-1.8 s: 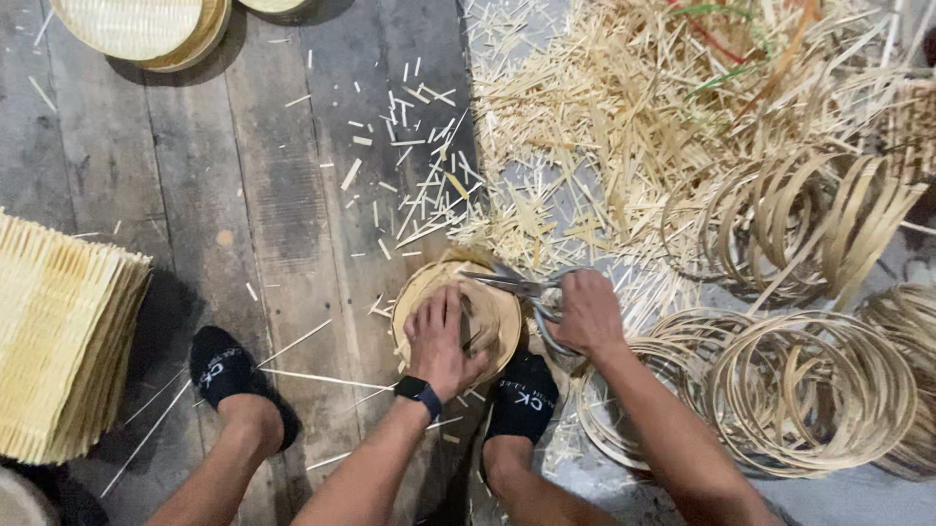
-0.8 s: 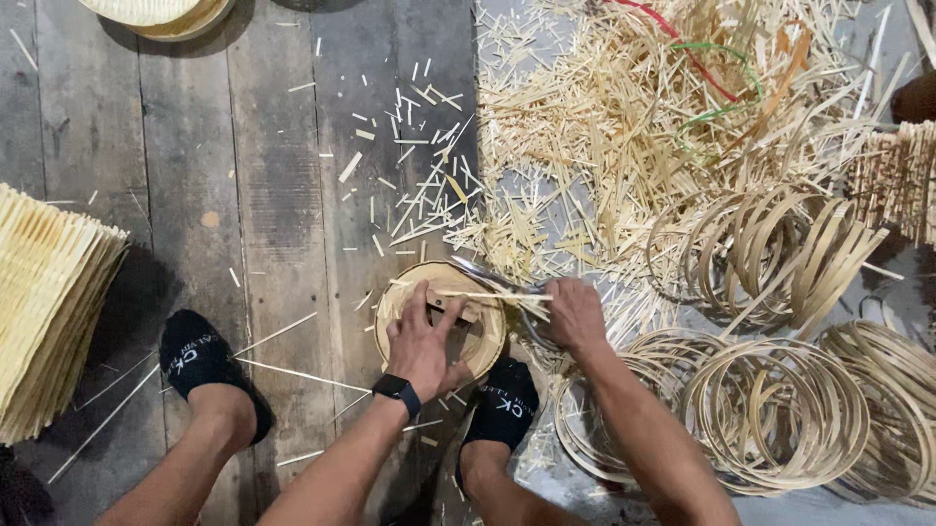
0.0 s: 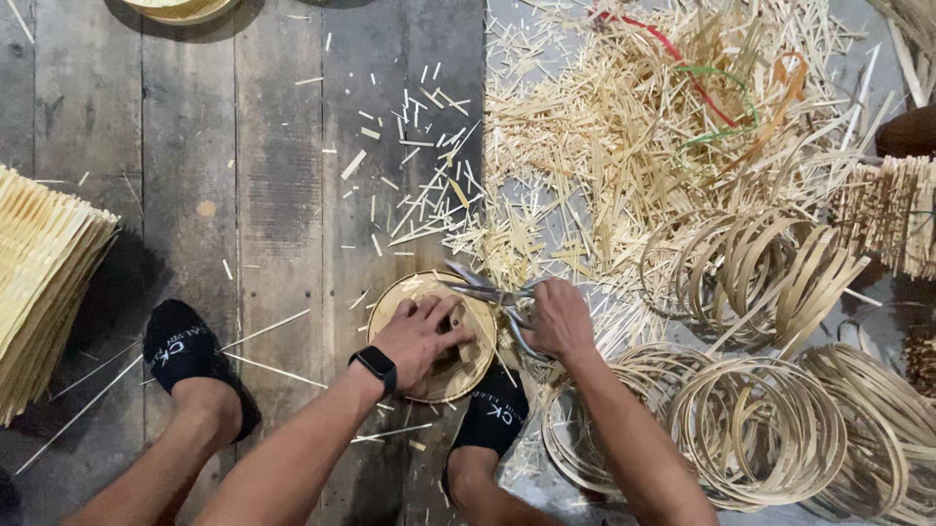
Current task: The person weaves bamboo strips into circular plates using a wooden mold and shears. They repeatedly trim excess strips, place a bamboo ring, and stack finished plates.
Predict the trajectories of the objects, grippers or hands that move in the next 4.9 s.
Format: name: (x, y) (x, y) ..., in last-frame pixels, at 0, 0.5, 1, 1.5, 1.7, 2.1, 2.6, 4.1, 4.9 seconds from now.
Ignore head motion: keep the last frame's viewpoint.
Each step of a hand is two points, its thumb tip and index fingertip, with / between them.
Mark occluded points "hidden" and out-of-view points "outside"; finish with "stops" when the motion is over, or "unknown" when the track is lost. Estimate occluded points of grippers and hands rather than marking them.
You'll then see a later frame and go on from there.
metal shears: (505, 300) (572, 276) (581, 273) stops
round wooden mold with handle: (433, 336) (430, 333) (442, 348) (450, 347) (449, 349) (451, 349) (437, 334) (460, 308) (519, 335)
round woven bamboo plate: (433, 336) (428, 335) (441, 343) (450, 342) (450, 345) (452, 347) (441, 334) hidden outside
left hand: (424, 372)/(471, 329) (445, 351)/(461, 298) (467, 273)/(452, 267) (429, 274)/(411, 262) (405, 304)/(402, 314) (393, 311)/(390, 313) (428, 355)/(424, 348) (428, 315)/(431, 285) (164, 74)/(200, 88)
right hand: (520, 322)/(544, 303) (560, 309)/(589, 296) (487, 326)/(496, 327) (575, 288)/(566, 291) (522, 332)/(526, 334) (499, 341)/(503, 346) (489, 361)/(489, 365) (470, 344)/(467, 322) (543, 345)/(529, 318)

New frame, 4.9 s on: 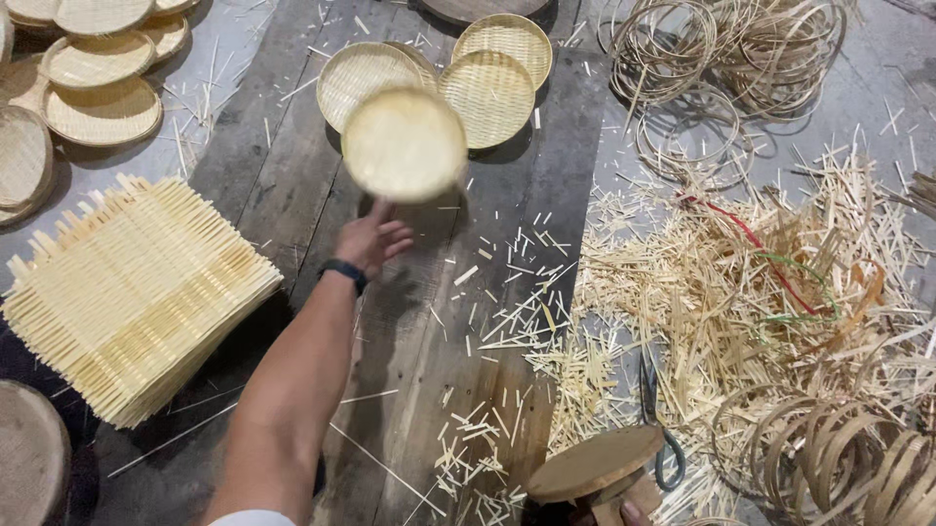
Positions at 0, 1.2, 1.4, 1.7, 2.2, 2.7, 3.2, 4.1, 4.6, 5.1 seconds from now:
round wooden mold with handle: (597, 466) (470, 424) (470, 424) (470, 424) (470, 424) (470, 424) hidden hidden hidden hidden
round woven bamboo plate: (404, 143) (385, 83) stops
woven bamboo mat: (139, 289) (139, 289) (129, 286) (128, 290) (129, 284) (79, 277) (476, 435) (469, 416) (475, 425) (475, 425)
left hand: (386, 201)/(399, 210) (176, 348)/(137, 330) (169, 359)/(137, 345) (164, 366)/(134, 341) (160, 364)/(129, 345) (88, 312)/(90, 293) (431, 522)/(461, 493) (429, 409)/(408, 390) (389, 369)/(362, 342) (396, 390)/(368, 363)
right hand: (622, 483)/(605, 452) (523, 482)/(509, 482) (521, 481)/(509, 481) (527, 482)/(514, 481) (537, 477)/(521, 478) (545, 485)/(530, 480) (551, 459)/(541, 444) (668, 500)/(695, 489) outside outside

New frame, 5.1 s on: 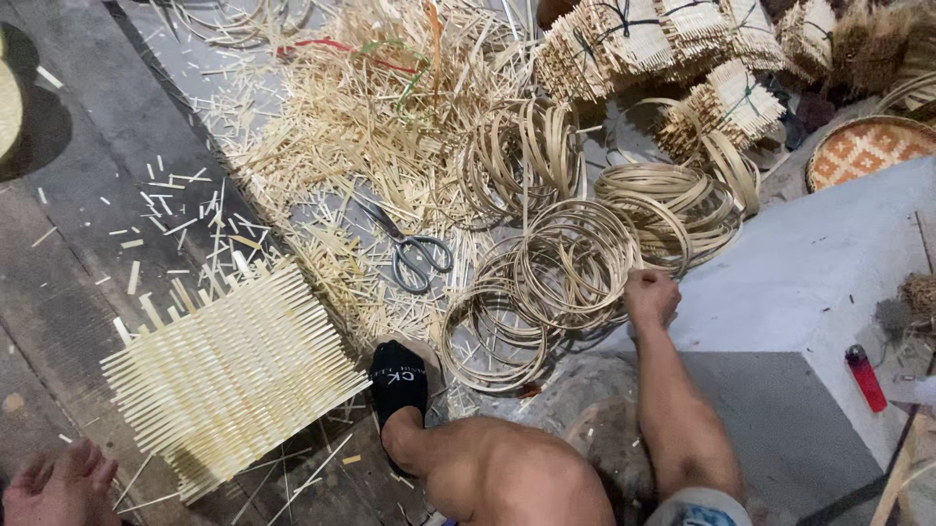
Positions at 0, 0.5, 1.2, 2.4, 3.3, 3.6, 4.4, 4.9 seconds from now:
bamboo ring: (579, 264) (462, 290) (242, 433) (95, 504) (221, 462) (208, 434) (218, 388) (219, 386)
left hand: (73, 431)/(15, 443) (216, 338)/(241, 313) (65, 433)/(76, 480) outside (16, 462)/(86, 461) outside/(38, 484) (122, 428)/(113, 420) (131, 423)/(127, 424)
right hand: (633, 265)/(638, 270) (448, 253)/(455, 253) (252, 304)/(299, 330) (148, 515)/(129, 502) (171, 383)/(184, 373) (250, 332)/(248, 373) (267, 346)/(272, 332) (265, 344)/(268, 331)

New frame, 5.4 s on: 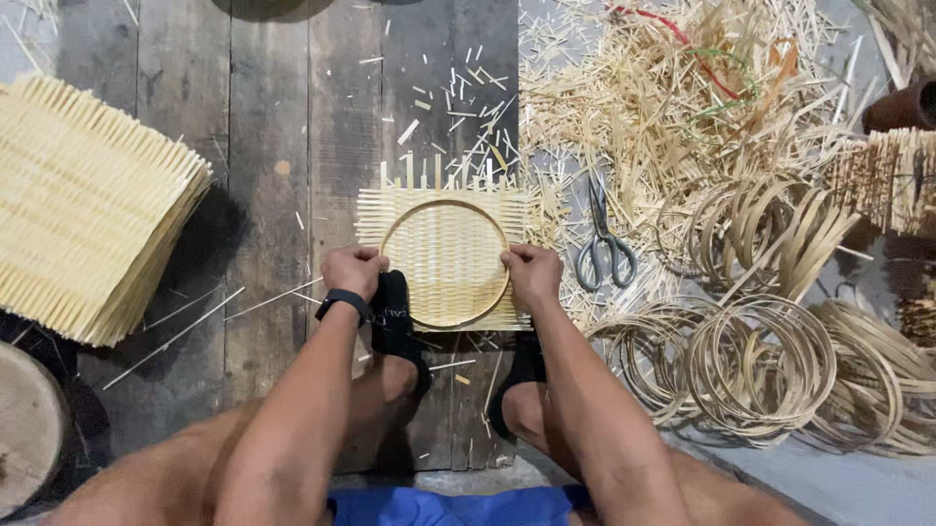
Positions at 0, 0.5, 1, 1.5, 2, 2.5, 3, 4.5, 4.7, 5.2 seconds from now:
metal shears: (603, 235) (603, 235) (603, 235) (603, 235) (603, 235) (603, 235) (603, 235) (603, 275) (614, 259) (524, 290)
woven bamboo mat: (443, 256) (443, 256) (449, 250) (452, 248) (448, 261) (447, 262) (443, 255) (458, 255) (469, 248) (462, 255)
bamboo ring: (445, 263) (441, 263) (441, 242) (444, 244) (445, 239) (447, 238) (442, 241) (471, 244) (483, 235) (474, 243)
left hand: (387, 252)/(378, 246) (386, 259)/(376, 253) (434, 187)/(433, 178) (431, 186)/(431, 183) (432, 174)/(429, 188) (409, 166)/(391, 160) (397, 193)/(366, 187) (494, 270)/(459, 196) (507, 262)/(466, 190) (496, 268)/(458, 205)
right hand: (500, 249)/(507, 242) (497, 252)/(502, 245) (423, 307)/(414, 248) (407, 307)/(415, 246) (456, 179)/(452, 179) (418, 162)/(428, 185) (432, 162)/(438, 155) (596, 280)/(604, 288) (601, 267)/(601, 265) (523, 289)/(530, 304)

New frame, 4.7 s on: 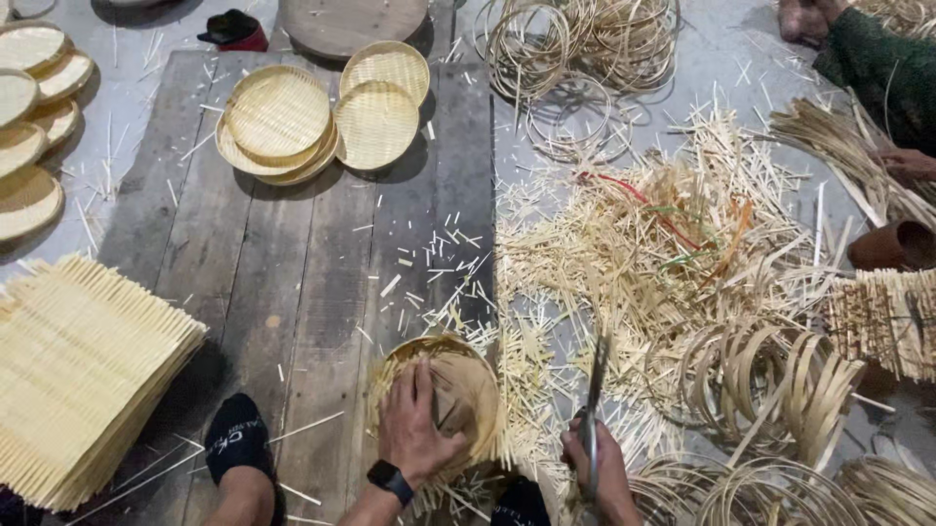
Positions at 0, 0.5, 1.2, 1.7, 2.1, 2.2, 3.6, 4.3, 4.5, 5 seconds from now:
metal shears: (589, 416) (495, 449) (529, 411) (528, 404) (522, 397) (523, 400) (518, 396) (531, 406) (526, 397) (520, 390)
round wooden mold with handle: (443, 403) (439, 404) (456, 411) (458, 414) (460, 417) (467, 419) (453, 424) (453, 420) stops
woven bamboo mat: (436, 405) (432, 408) (448, 414) (448, 417) (453, 416) (460, 419) (450, 422) (452, 418) stops
bamboo ring: (436, 402) (432, 407) (448, 412) (449, 414) (453, 414) (460, 417) (450, 422) (452, 418) stops
left hand: (461, 429)/(420, 357) (456, 431)/(417, 368) (461, 446)/(442, 370) (453, 452)/(464, 377) (480, 442)/(443, 374) (479, 444)/(449, 375) (468, 462)/(483, 414) (486, 432)/(430, 384) (482, 444)/(448, 378) (472, 462)/(471, 383)
right hand: (563, 434)/(566, 429) (483, 457)/(492, 473) (538, 423)/(554, 414) (537, 415)/(553, 402) (539, 415)/(555, 396) (537, 416)/(555, 394) (548, 398)/(553, 394) (542, 427)/(557, 386) (545, 414)/(554, 398) (551, 411)/(554, 393)

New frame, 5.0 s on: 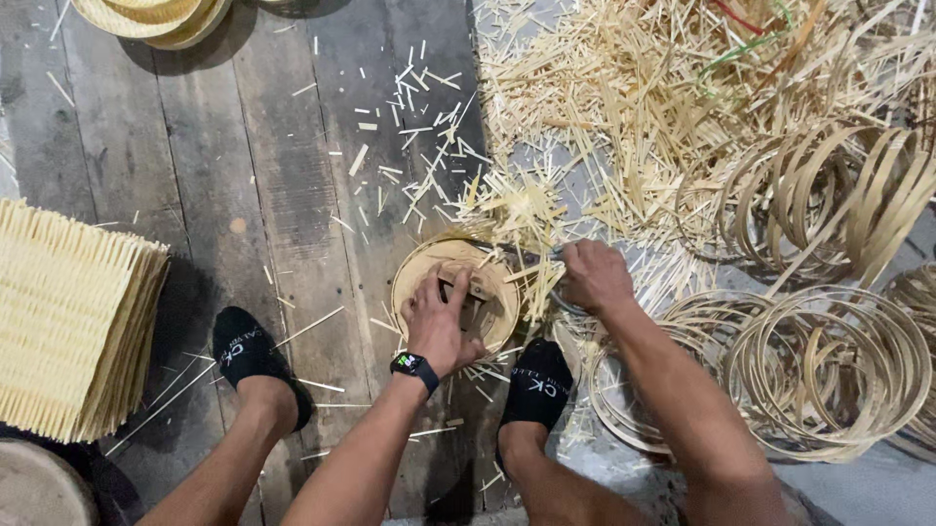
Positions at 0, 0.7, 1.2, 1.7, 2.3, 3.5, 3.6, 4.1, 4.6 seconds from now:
metal shears: (529, 257) (527, 256) (522, 257) (602, 231) stops
round wooden mold with handle: (456, 298) (453, 295) (450, 300) (456, 306) (468, 313) (459, 299) (455, 298) (492, 287) (569, 292)
woven bamboo mat: (456, 298) (453, 295) (450, 300) (456, 302) (469, 309) (459, 297) (452, 296) (433, 289) (411, 280)
bamboo ring: (456, 298) (453, 295) (450, 300) (456, 302) (469, 309) (459, 297) (452, 296) (433, 289) (411, 280)
left hand: (479, 347)/(465, 265) (496, 312)/(453, 261) (482, 340)/(470, 274) (451, 244)/(435, 235) (471, 235)/(461, 229) (431, 336)/(440, 333) (420, 334)/(425, 327) (446, 295)/(452, 276) (367, 262)/(350, 251)
right hand: (566, 277)/(568, 257) (562, 281)/(567, 262) (550, 276)/(561, 261) (557, 269)/(569, 263) (516, 290)/(523, 289) (506, 322)/(506, 333) (516, 313)/(514, 320) (495, 309)/(486, 294) (608, 308)/(576, 281)

